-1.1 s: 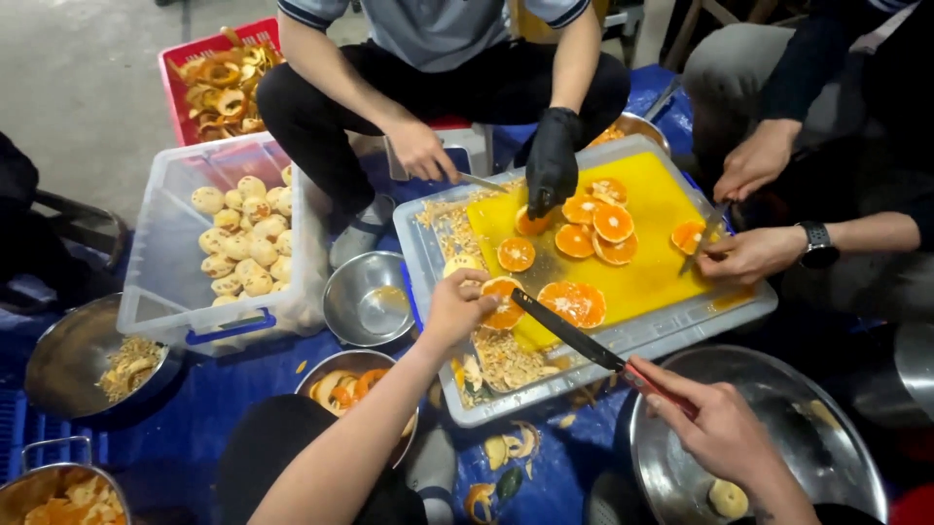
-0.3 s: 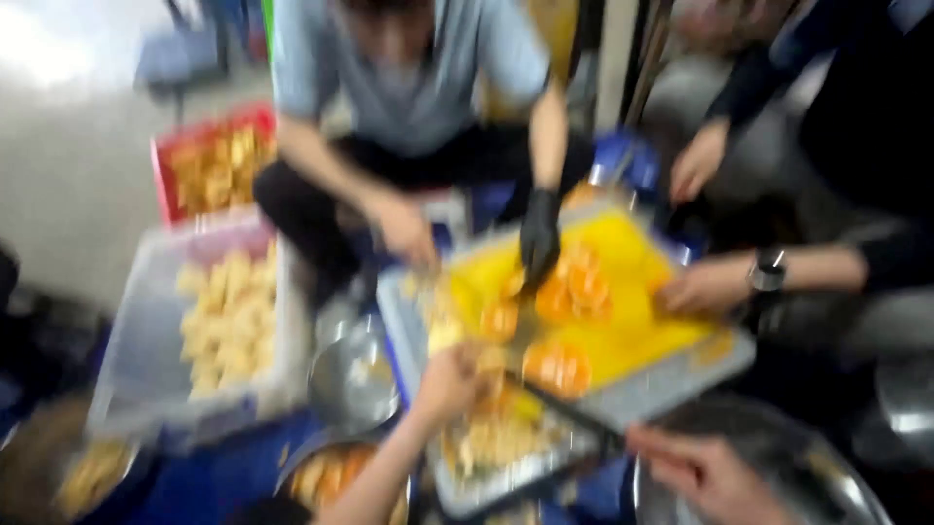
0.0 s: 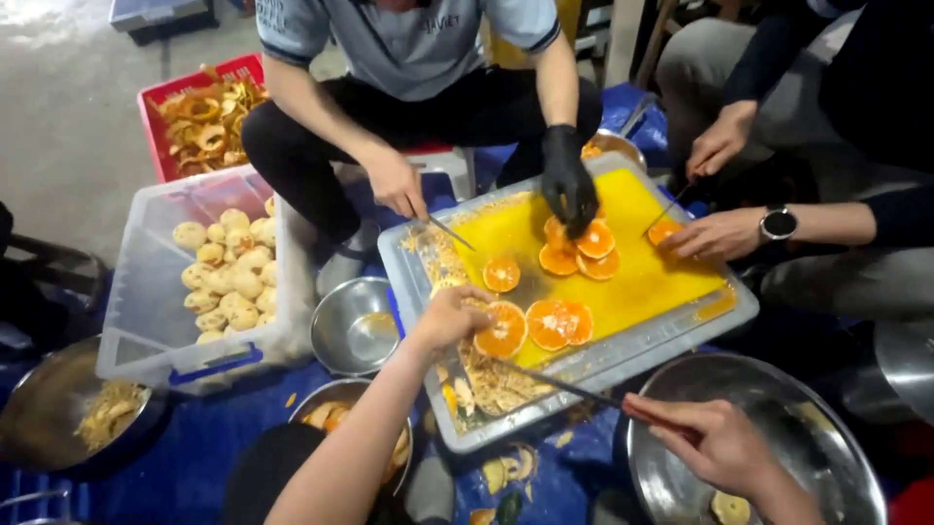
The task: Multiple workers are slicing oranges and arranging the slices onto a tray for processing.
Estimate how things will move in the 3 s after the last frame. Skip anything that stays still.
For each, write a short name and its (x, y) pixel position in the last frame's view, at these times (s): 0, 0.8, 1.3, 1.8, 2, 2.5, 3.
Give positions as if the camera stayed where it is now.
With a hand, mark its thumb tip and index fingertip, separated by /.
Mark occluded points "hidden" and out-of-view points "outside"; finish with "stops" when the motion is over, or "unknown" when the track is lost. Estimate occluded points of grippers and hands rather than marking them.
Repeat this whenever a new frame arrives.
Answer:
knife with black blade and red handle: (591, 395) (599, 370) (598, 369) (597, 368) (595, 367) (599, 387) (603, 369)
right hand: (650, 428)/(627, 396) (650, 415)/(633, 374) (653, 415)/(635, 373) (651, 414)/(632, 373) (648, 415)/(631, 375) (651, 422)/(630, 387) (657, 417)/(641, 381)

